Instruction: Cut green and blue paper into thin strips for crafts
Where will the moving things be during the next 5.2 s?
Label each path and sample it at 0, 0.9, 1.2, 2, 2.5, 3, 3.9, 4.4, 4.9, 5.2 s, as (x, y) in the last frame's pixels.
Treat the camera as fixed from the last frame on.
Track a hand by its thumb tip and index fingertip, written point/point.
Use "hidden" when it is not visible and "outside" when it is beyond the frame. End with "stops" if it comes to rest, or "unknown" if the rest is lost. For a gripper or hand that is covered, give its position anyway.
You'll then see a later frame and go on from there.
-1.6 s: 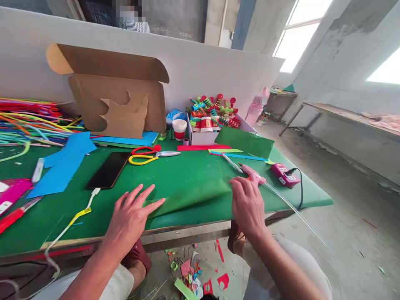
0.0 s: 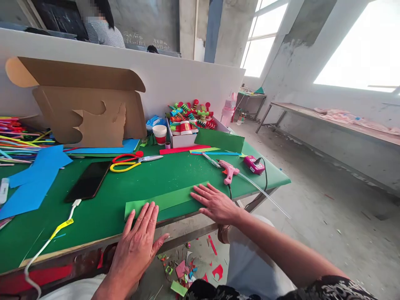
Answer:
red utility knife: (4, 223) (4, 223) (4, 223) (4, 223) (4, 223) outside (99, 219) (100, 232) (104, 230) (105, 231)
green paper strip: (168, 200) (163, 204) (154, 208) (160, 205) (148, 212) (148, 212) (134, 213) (128, 216) (133, 214) (136, 213)
left hand: (167, 234)/(160, 205) (201, 217)/(190, 192) (153, 234)/(143, 206) (138, 238)/(130, 211) (117, 234)/(114, 209) outside (64, 240)/(87, 218) (77, 244)/(101, 226) (76, 247)/(102, 227) (78, 248)/(103, 228)
right hand: (197, 212)/(190, 194) (207, 205)/(198, 190) (208, 204)/(200, 188) (142, 229)/(139, 204) (192, 201)/(190, 181) (154, 187)/(158, 173) (146, 196)/(155, 175) (143, 206)/(133, 203) unknown

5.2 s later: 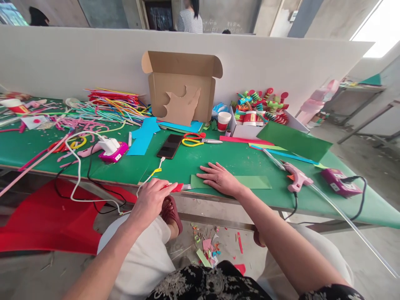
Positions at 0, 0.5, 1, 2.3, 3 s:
red utility knife: (175, 187) (178, 189) (180, 189) (186, 188) (187, 185)
left hand: (165, 191)/(177, 185) (167, 193)/(181, 186) (171, 192)/(184, 186) (176, 191)/(187, 185) (175, 190)/(189, 184)

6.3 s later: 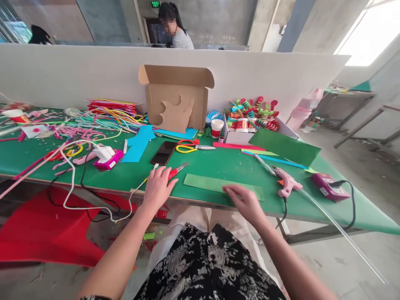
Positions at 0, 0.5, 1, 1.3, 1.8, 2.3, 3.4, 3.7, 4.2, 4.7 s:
red utility knife: (172, 174) (162, 178) (166, 181) (166, 181) (167, 181) (174, 188) (185, 188) (186, 189) (189, 188) (191, 191)
left hand: (173, 176)/(172, 169) (150, 185)/(159, 177) (155, 186)/(164, 179) (155, 186)/(164, 179) (158, 186)/(166, 179) (167, 191)/(175, 186) (180, 191)/(189, 187) (181, 191)/(189, 187) (185, 191)/(194, 188) (186, 192)/(195, 189)
right hand: (228, 188)/(222, 192) (215, 174)/(211, 165) (206, 179)/(211, 164) (206, 178)/(211, 164) unknown

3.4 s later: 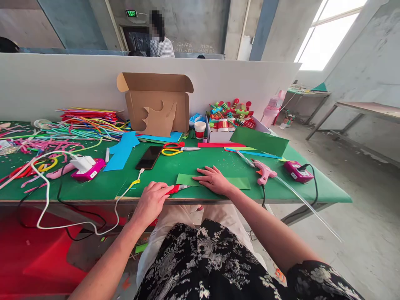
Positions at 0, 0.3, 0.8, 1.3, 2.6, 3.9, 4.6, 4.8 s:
red utility knife: (173, 190) (174, 191) (177, 189) (179, 191) (186, 191) (191, 189) (183, 190) (181, 192)
green paper strip: (213, 182) (213, 182) (213, 181) (213, 182) (212, 183) (206, 182) (199, 182) (200, 182)
left hand: (167, 191)/(175, 186) (168, 191)/(176, 187) (172, 191)/(181, 187) (173, 192)/(182, 188) (183, 192)/(191, 188) (187, 191)/(194, 187) (178, 191)/(186, 187) (178, 193)/(186, 189)
right hand: (199, 181)/(192, 177) (199, 181)/(192, 177) (199, 181)/(192, 178) (206, 179)/(197, 176) (216, 182)/(207, 179) (209, 181)/(201, 178) (214, 185)/(205, 180) unknown

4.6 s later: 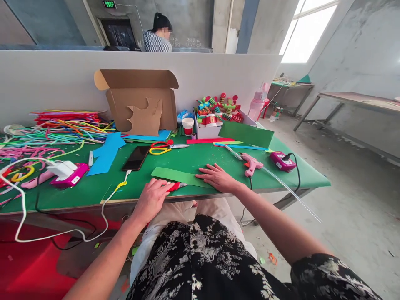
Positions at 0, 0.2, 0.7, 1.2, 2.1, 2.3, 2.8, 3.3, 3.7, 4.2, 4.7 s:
red utility knife: (173, 187) (171, 190) (180, 188) (184, 191) (189, 190) (191, 191) (194, 191) (200, 192) (201, 193) (193, 201) (86, 191)
left hand: (166, 189)/(175, 184) (166, 191)/(175, 186) (172, 191)/(181, 186) (177, 192)/(186, 187) (182, 192)/(192, 188) (185, 192)/(193, 188) (188, 194)/(197, 190) (192, 195)/(201, 190) (194, 196)/(204, 191) (188, 201)/(198, 198) (82, 191)/(86, 187)

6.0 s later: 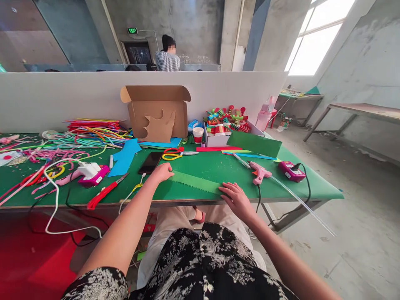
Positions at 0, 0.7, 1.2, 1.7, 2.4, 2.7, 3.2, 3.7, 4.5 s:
green paper strip: (198, 182) (199, 183) (178, 174) (153, 179) (160, 185) (174, 185) (187, 190) (193, 186) (199, 187)
green paper strip: hidden hidden (200, 186) (198, 180) (219, 156) (227, 156) stops
left hand: (175, 172)/(173, 168) (174, 172)/(174, 173) (150, 170)/(149, 171) (131, 186)/(129, 187) (146, 191)/(144, 189) (163, 190)/(169, 191) (160, 195)/(167, 197) (176, 197)/(184, 190) (180, 192)/(183, 192)
right hand: (222, 195)/(216, 188) (221, 195)/(216, 189) (215, 192)/(214, 175) (210, 191)/(213, 182) (227, 161)/(226, 154) (190, 185)/(177, 166) (212, 186)/(205, 187) (198, 194)/(192, 187) (185, 198)/(187, 193)

